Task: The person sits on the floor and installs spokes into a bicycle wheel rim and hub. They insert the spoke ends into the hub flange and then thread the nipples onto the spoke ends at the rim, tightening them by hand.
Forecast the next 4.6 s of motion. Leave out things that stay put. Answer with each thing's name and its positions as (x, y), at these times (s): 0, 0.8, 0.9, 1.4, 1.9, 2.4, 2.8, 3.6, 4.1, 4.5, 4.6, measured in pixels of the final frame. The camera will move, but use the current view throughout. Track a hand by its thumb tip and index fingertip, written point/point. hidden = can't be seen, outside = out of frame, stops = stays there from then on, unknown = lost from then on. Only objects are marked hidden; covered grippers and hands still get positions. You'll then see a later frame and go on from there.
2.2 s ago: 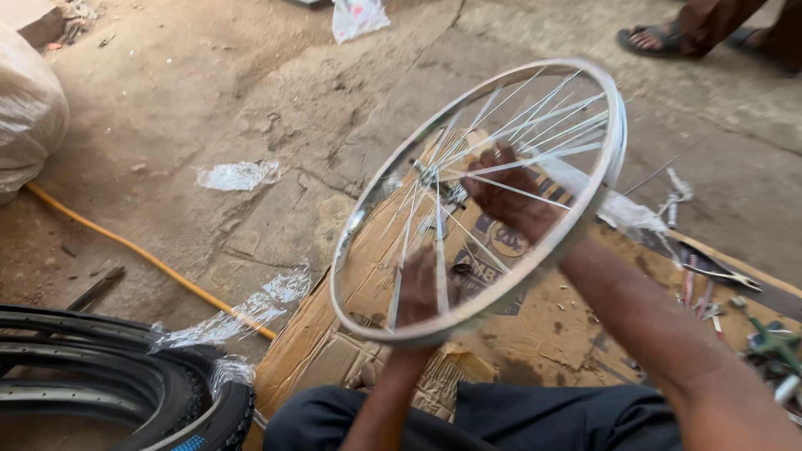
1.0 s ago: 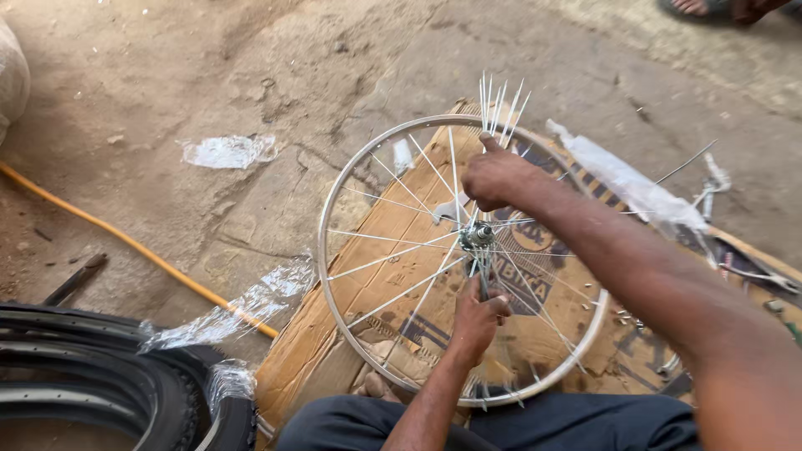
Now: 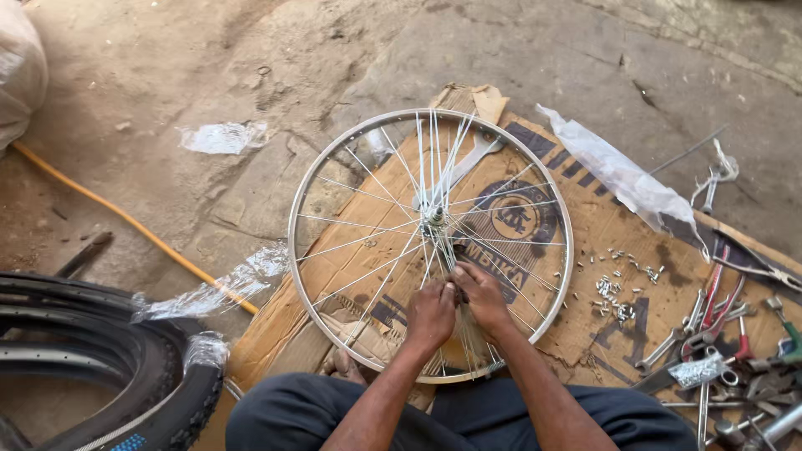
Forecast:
silver spoked bicycle wheel: (432, 232) (432, 224) (429, 223) (411, 222) (420, 222) (416, 230) stops
left hand: (450, 285)/(450, 291) (458, 289)/(454, 299) (454, 286)/(449, 298) (435, 273)/(434, 287) (421, 266)/(429, 282) (419, 272)/(417, 277) (411, 277)/(402, 272) (425, 269)/(434, 268) (432, 273)/(432, 264) (423, 272)/(405, 268) (440, 277)/(419, 274)
right hand: (460, 272)/(452, 268) (506, 221)/(479, 219) (505, 226)/(480, 219) (445, 208)/(440, 204) (438, 196)/(435, 199) (531, 221)/(530, 226) (518, 314)/(522, 301) (427, 253)/(435, 253) (444, 278)/(446, 278) (451, 286)/(453, 288) (460, 294)/(458, 300)

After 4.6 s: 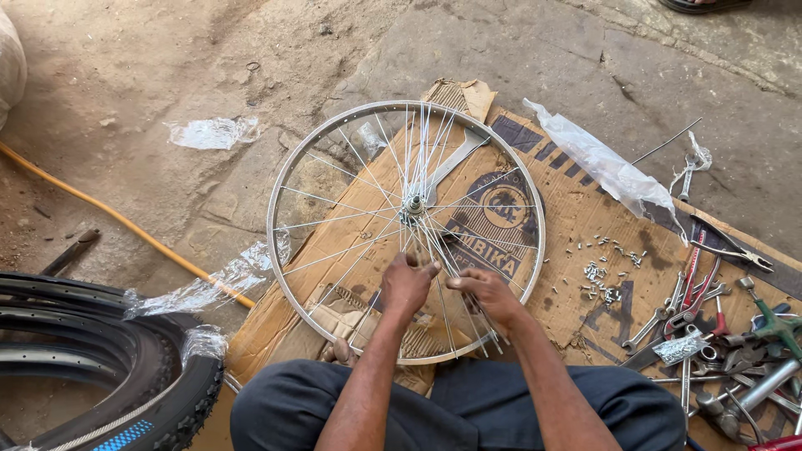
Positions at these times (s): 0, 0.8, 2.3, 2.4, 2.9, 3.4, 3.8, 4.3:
left hand: (436, 266)/(416, 265) (439, 272)/(433, 261) (460, 322)/(448, 324) (459, 319)/(443, 329) (456, 314)/(438, 317) (456, 302)/(455, 311) (468, 312)/(454, 305) (467, 309)/(457, 307)
right hand: (455, 282)/(453, 289) (490, 272)/(466, 274) (497, 314)/(494, 300) (493, 303)/(490, 293) (481, 300)/(478, 285) (549, 269)/(553, 255) (573, 267)/(609, 257) (572, 271)/(570, 272)

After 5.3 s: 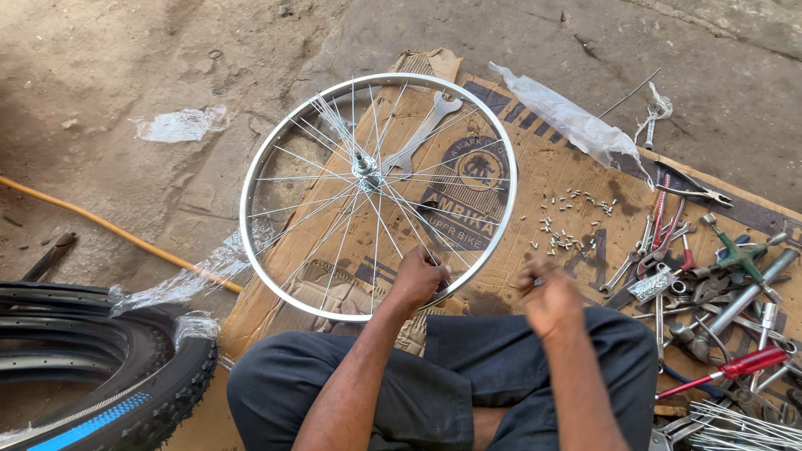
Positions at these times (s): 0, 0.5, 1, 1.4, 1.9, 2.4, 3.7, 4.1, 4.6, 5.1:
handful of small metal spoke nipples: (534, 281) (470, 306) (474, 302) (477, 299) hidden hidden hidden (501, 284) (512, 291) hidden
left hand: (449, 267)/(439, 264) (445, 260)/(440, 265) (447, 264)/(439, 266) (447, 263)/(438, 266) (445, 266)/(430, 260) (444, 272)/(442, 272) (450, 276)/(438, 281) (445, 260)/(437, 271) (444, 282)/(437, 284) (434, 281)/(426, 284)
right hand: (539, 258)/(536, 260) (465, 300)/(463, 292) (454, 294)/(459, 291) (455, 291)/(464, 288) (452, 295)/(459, 291) (453, 292)/(458, 286) (452, 294)/(454, 287) (504, 275)/(497, 269) (511, 274)/(512, 268) (501, 270)/(500, 268)

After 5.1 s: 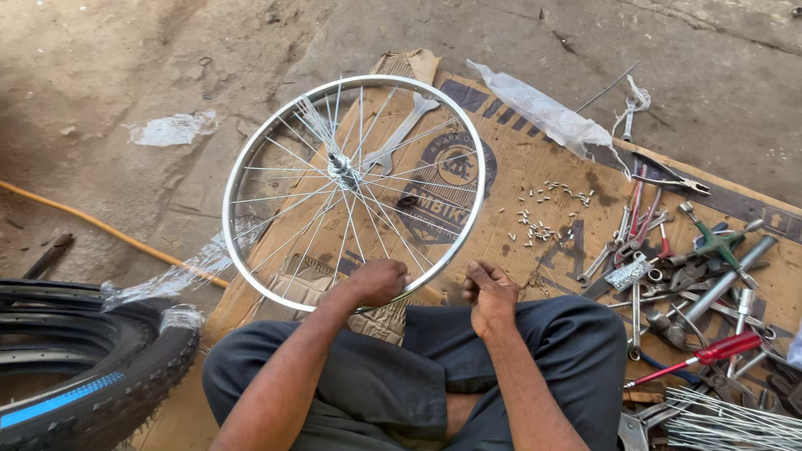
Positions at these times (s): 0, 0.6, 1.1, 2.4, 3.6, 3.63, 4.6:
left hand: (408, 277)/(401, 281) (400, 276)/(397, 274) (422, 258)/(418, 259) (428, 261)/(420, 266) (428, 251)/(421, 264) (426, 249)/(422, 263) (377, 232)/(354, 226)
right hand: (473, 264)/(474, 263) (435, 281)/(438, 274) (430, 282)/(432, 280) (428, 279)/(435, 278) (428, 281)/(433, 277) (431, 281)/(435, 277) (479, 243)/(476, 238)

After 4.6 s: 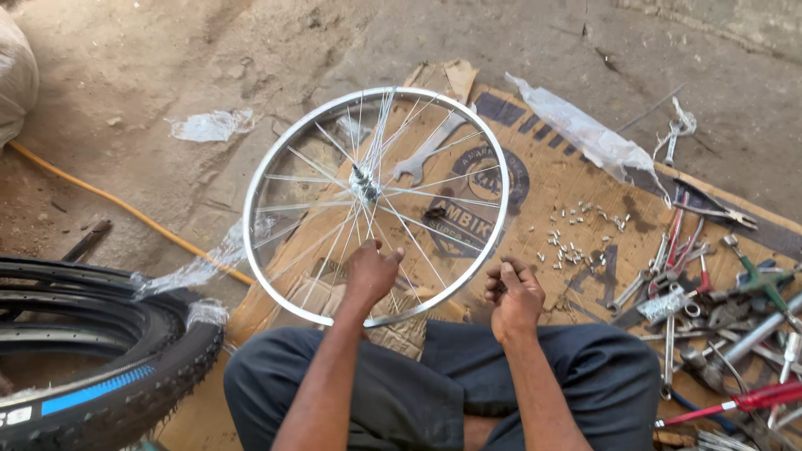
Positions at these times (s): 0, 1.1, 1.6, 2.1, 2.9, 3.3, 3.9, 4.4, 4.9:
silver spoked bicycle wheel: (370, 195) (363, 201) (361, 199) (363, 199) (347, 201) (355, 199) stops
left hand: (402, 245)/(378, 237) (377, 235)/(388, 243) (377, 233)/(387, 239) (376, 232)/(386, 239) (397, 240)/(396, 229) (408, 288)/(398, 288) (441, 280)/(430, 272) (441, 281)/(430, 274) (430, 281)/(414, 266)
right hand: (508, 264)/(504, 259) (385, 187)/(383, 188) (374, 180)/(372, 178) (374, 178)/(375, 180) (441, 334)/(433, 334) (447, 318)/(442, 313) (451, 303)/(455, 297) (447, 300)/(457, 298) (443, 300)/(453, 299)

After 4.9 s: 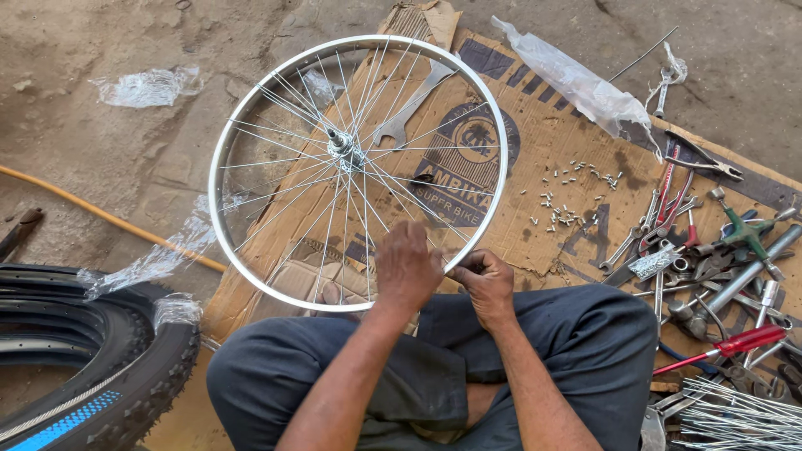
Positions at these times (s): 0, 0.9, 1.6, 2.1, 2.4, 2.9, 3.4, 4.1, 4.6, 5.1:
left hand: (439, 250)/(421, 236) (451, 249)/(437, 252) (448, 246)/(438, 248) (453, 248)/(439, 259) (450, 251)/(436, 258) (419, 266)/(415, 265) (436, 253)/(433, 251) (439, 253)/(438, 263) (441, 249)/(427, 262) (440, 254)/(432, 258)
right hand: (450, 268)/(461, 266) (449, 271)/(455, 264) (452, 272)/(453, 265) (516, 250)/(515, 241) (522, 246)/(514, 240) (507, 251)/(507, 243) (458, 275)/(456, 265) (439, 274)/(444, 270) (439, 272)/(444, 265) (445, 270)/(448, 265)

